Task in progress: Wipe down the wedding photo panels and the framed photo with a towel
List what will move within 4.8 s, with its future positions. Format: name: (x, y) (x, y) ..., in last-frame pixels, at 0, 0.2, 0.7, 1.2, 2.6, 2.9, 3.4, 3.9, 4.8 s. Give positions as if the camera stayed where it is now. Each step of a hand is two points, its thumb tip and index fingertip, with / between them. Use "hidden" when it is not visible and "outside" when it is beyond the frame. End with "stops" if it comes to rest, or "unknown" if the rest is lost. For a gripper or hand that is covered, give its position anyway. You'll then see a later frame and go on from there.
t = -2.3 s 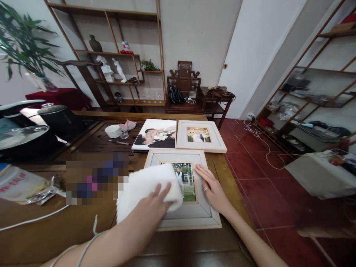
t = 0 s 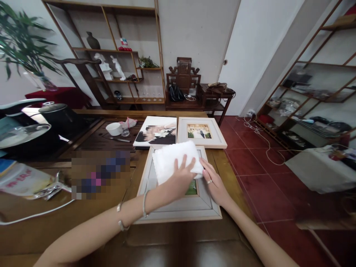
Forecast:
white folded towel: (177, 163) (178, 174) (158, 183) (185, 156) (138, 195) (151, 171) (150, 172) (152, 159) (142, 184)
left hand: (183, 182)/(196, 174) (189, 199)/(198, 191) (165, 208)/(180, 197) (180, 169)/(199, 165) (149, 215)/(162, 211) (154, 182)/(170, 177) (155, 185)/(169, 179) (152, 181)/(170, 173) (146, 204)/(161, 200)
right hand: (203, 172)/(198, 160) (203, 171)/(197, 161) (200, 175)/(195, 162) (204, 177)/(194, 164) (207, 173)/(197, 169) stops

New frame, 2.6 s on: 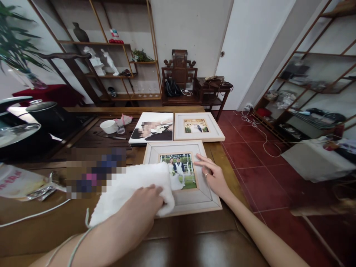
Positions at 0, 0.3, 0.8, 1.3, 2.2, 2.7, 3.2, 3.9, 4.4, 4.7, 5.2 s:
white folded towel: (135, 192) (147, 168) (147, 169) (148, 156) (139, 181) (145, 164) (145, 183) (150, 152) (145, 187) (149, 180) (150, 152)
left hand: (147, 212)/(160, 207) (151, 179)/(168, 173) (153, 182)/(167, 176) (149, 178)/(167, 169) (144, 201)/(159, 196) (150, 178)/(162, 173) (158, 197)/(162, 196) (160, 165)/(168, 159) (154, 207)/(169, 199) (160, 193)/(169, 189) (161, 164)/(166, 162)

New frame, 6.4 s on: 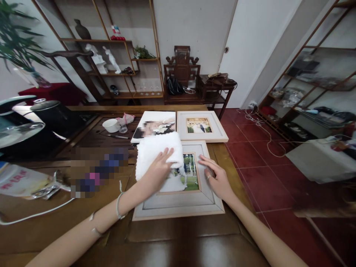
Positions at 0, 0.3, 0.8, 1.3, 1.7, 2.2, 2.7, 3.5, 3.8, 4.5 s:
white folded towel: (159, 154) (165, 207) (162, 160) (170, 163) (173, 177) (185, 147) (185, 164) (145, 146) (151, 152) (148, 176)
left hand: (165, 170)/(176, 167) (176, 234)/(183, 229) (174, 171)/(184, 165) (179, 180)/(191, 175) (179, 209)/(196, 196) (199, 159)/(204, 158) (192, 183)/(201, 180) (150, 164)/(157, 169) (149, 166)/(163, 164) (154, 189)/(170, 184)
right hand: (207, 170)/(198, 162) (206, 170)/(198, 162) (207, 170)/(198, 161) (206, 169)/(199, 161) (206, 170)/(198, 161) (208, 171)/(201, 168) (211, 165)/(207, 152) (202, 170)/(196, 159) stops

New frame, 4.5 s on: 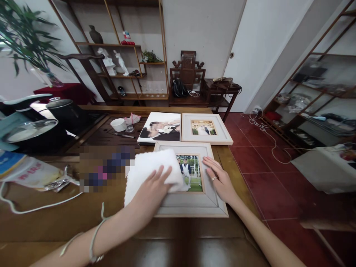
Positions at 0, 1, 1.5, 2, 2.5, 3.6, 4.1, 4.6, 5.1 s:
white folded towel: (154, 175) (160, 172) (154, 178) (164, 175) (163, 182) (175, 201) (165, 151) (176, 199) (180, 145)
left hand: (159, 188)/(174, 184) (162, 188)/(178, 181) (156, 198)/(175, 193) (165, 193)/(185, 184) (166, 208)/(187, 195) (173, 228)/(200, 224) (171, 164)/(182, 157) (176, 231)/(199, 222) (187, 159)/(199, 152)

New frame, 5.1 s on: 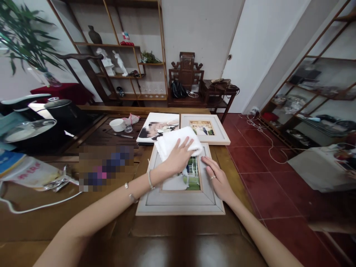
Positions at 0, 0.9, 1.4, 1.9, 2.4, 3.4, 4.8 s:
white folded towel: (178, 145) (156, 154) (174, 156) (171, 191) (169, 186) (150, 181) (165, 160)
left hand: (185, 158)/(196, 152) (161, 168)/(175, 161) (173, 172)/(185, 172) (173, 215)/(191, 208) (163, 213)/(180, 215) (156, 198)/(167, 195) (165, 177)/(181, 168)

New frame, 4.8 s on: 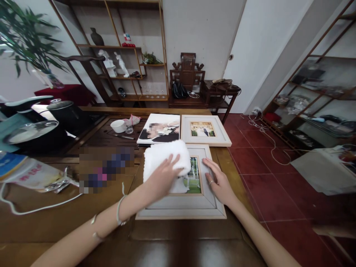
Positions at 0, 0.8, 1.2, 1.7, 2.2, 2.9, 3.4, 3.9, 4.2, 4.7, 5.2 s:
white folded towel: (166, 162) (170, 190) (180, 157) (173, 191) (187, 149) (151, 182) (153, 158) (150, 195) (156, 175) (157, 164) (164, 185)
left hand: (166, 179)/(182, 170) (168, 223)/(192, 209) (185, 176)/(197, 170) (174, 211)/(192, 202) (185, 167)/(195, 163) (162, 201)/(166, 195) (165, 171)/(171, 166) (162, 211)/(172, 208) (165, 190)/(175, 185) (165, 179)/(175, 176) (176, 204)/(186, 200)
right hand: (208, 174)/(203, 161) (207, 173)/(202, 161) (206, 173)/(203, 158) (203, 176)/(196, 167) (206, 175)/(199, 165) stops

